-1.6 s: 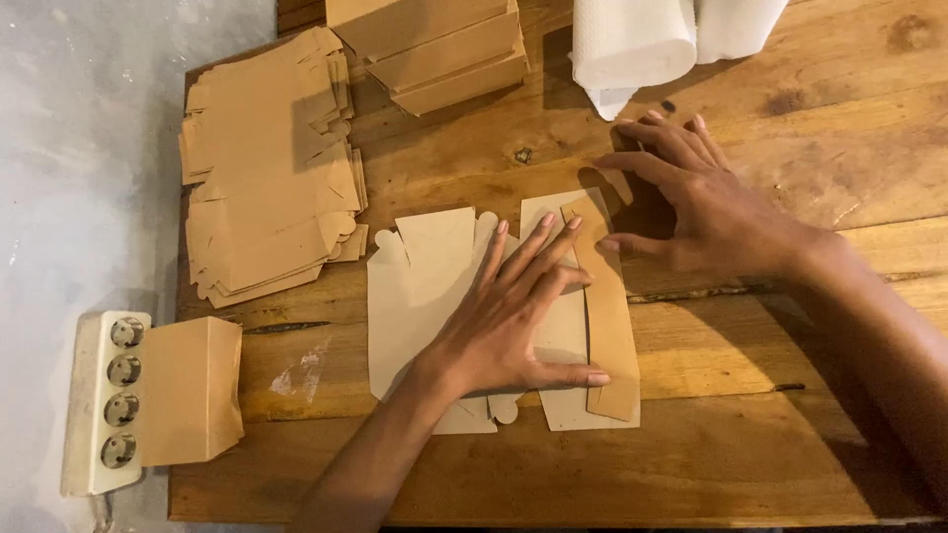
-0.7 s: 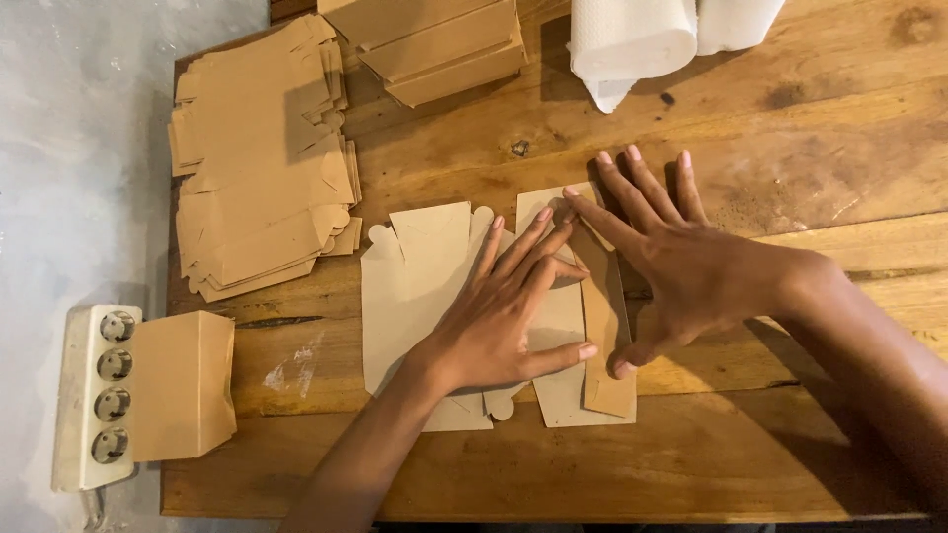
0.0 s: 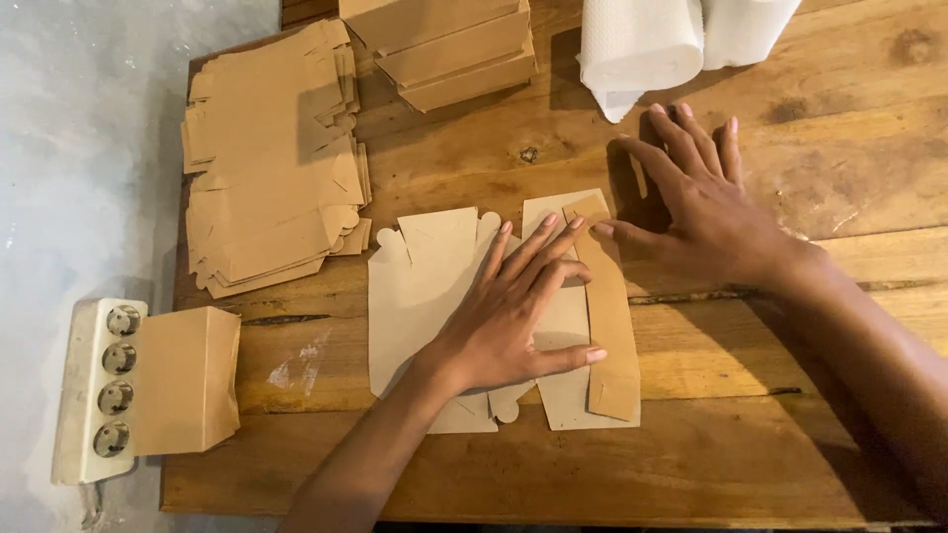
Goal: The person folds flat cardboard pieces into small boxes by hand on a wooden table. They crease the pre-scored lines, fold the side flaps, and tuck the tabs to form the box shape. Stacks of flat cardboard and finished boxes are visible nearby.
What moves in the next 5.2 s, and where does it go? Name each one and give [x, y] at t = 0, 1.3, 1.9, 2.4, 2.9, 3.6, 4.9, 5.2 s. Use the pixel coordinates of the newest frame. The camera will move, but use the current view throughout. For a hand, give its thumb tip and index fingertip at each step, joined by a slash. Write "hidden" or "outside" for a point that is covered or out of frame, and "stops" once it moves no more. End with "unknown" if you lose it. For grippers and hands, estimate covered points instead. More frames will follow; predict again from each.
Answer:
right hand: [601, 231]/[617, 138] [610, 301]/[600, 156] [610, 273]/[608, 150] [613, 341]/[595, 168] [617, 382]/[583, 190] [602, 258]/[602, 155] [615, 352]/[582, 179] [609, 290]/[598, 156]

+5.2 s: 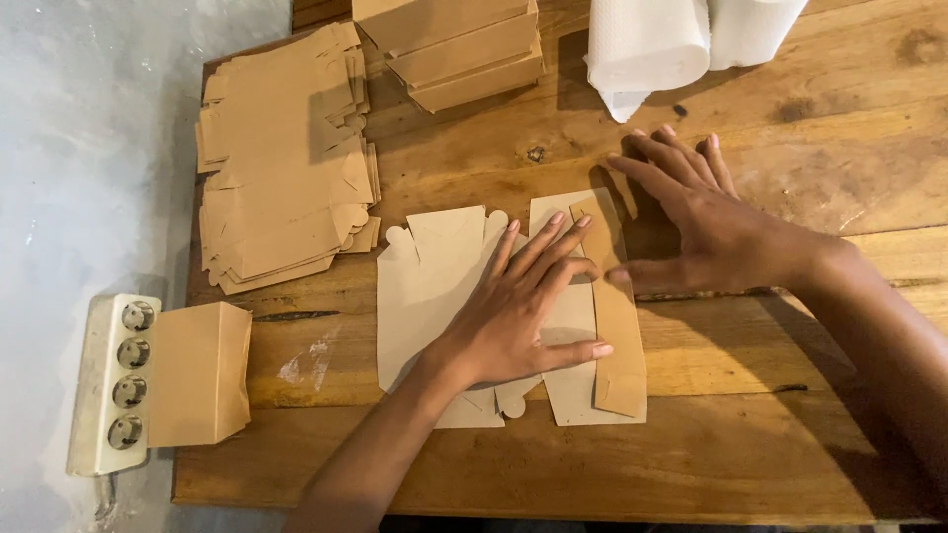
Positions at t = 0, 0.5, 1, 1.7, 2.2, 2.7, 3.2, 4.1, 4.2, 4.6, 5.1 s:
flat die-cut cardboard box blank: [512, 312] [513, 313] [507, 313] [564, 300] [528, 235] [527, 296] [509, 300] [501, 311] stops
left hand: [607, 352]/[592, 279] [608, 352]/[596, 281] [560, 288]/[553, 236] [404, 220]/[450, 235] [301, 158]/[380, 176] [527, 268]/[519, 205] [594, 358]/[581, 225] [597, 374]/[594, 243] [596, 372]/[591, 238] [598, 370]/[586, 291] [598, 371]/[583, 288]
right hand: [616, 286]/[605, 155] [618, 262]/[616, 155] [620, 381]/[557, 221] [692, 262]/[690, 233] [661, 220]/[658, 212] [654, 286]/[671, 304] [647, 279]/[619, 268] [611, 380]/[595, 186] [606, 377]/[590, 189] [608, 306]/[606, 159] [614, 247]/[632, 146]

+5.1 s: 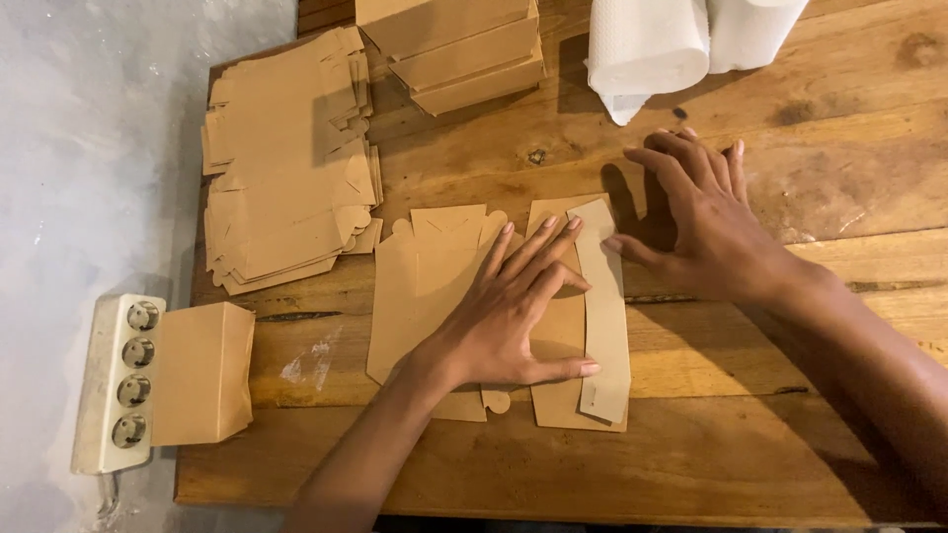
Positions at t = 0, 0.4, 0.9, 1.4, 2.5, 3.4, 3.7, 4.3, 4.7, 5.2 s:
left hand: [597, 373]/[583, 290] [588, 335]/[584, 293] stops
right hand: [614, 249]/[631, 150] [606, 328]/[596, 178] [606, 393]/[573, 211] [607, 286]/[609, 161] [604, 381]/[590, 191] [611, 245]/[637, 146] [610, 294]/[622, 158] [603, 377]/[589, 190] [605, 343]/[597, 178] [605, 239]/[631, 148]

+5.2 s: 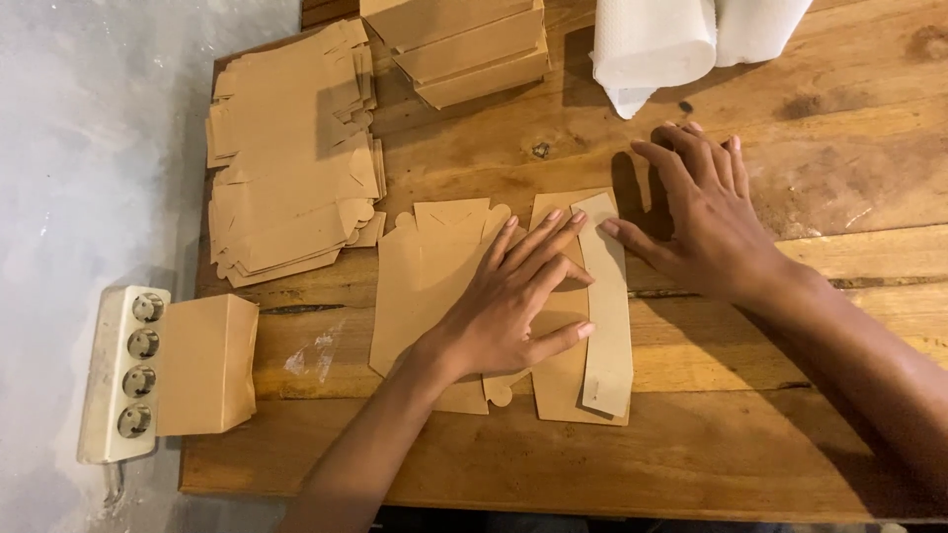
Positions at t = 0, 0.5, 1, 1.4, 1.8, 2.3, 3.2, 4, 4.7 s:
left hand: [590, 328]/[585, 288] [590, 329]/[585, 287] [590, 328]/[587, 286] [590, 328]/[584, 289] [590, 327]/[585, 287] [591, 326]/[584, 287] [595, 327]/[589, 285] [590, 327]/[581, 288] [525, 284]/[517, 222]
right hand: [609, 233]/[635, 141] [609, 323]/[607, 161] [601, 382]/[582, 201] [614, 327]/[601, 168] [609, 267]/[618, 153] [610, 273]/[608, 160] [606, 355]/[578, 195] [608, 255]/[604, 160] [633, 319]/[582, 282]

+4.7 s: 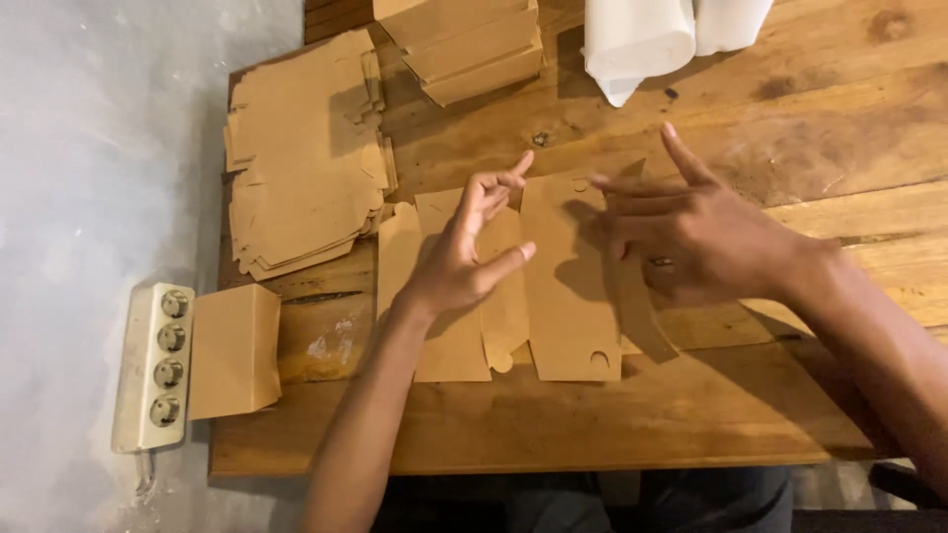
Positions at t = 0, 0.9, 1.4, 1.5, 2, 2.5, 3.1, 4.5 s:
flat die-cut cardboard box blank: [518, 278] [536, 263] [507, 266] [507, 264] [509, 249] [512, 245] stops
left hand: [533, 249]/[523, 194] [554, 256]/[546, 220] [596, 292]/[571, 238] [599, 296]/[573, 240] [603, 314]/[548, 189] [603, 299]/[554, 191] [617, 313]/[553, 188] [616, 310]/[556, 190]
right hand: [633, 283]/[584, 249] [615, 333]/[621, 307] [654, 300]/[631, 296] [637, 307]/[619, 304] [632, 310]/[583, 230] [631, 307]/[576, 216] [636, 317]/[578, 216] [638, 315]/[579, 218]

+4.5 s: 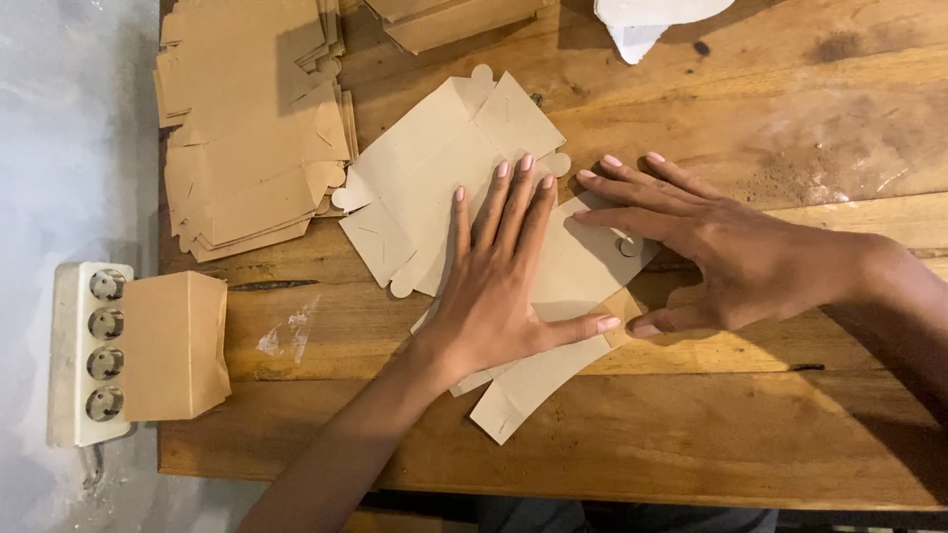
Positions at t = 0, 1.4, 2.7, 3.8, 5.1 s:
left hand: [612, 325]/[548, 175] [612, 324]/[548, 175] [611, 322]/[549, 172] [464, 391]/[522, 224] [519, 401]/[518, 218]
right hand: [637, 336]/[573, 215] [630, 324]/[576, 211] [625, 320]/[576, 207] [623, 323]/[568, 215] [562, 386]/[504, 376]

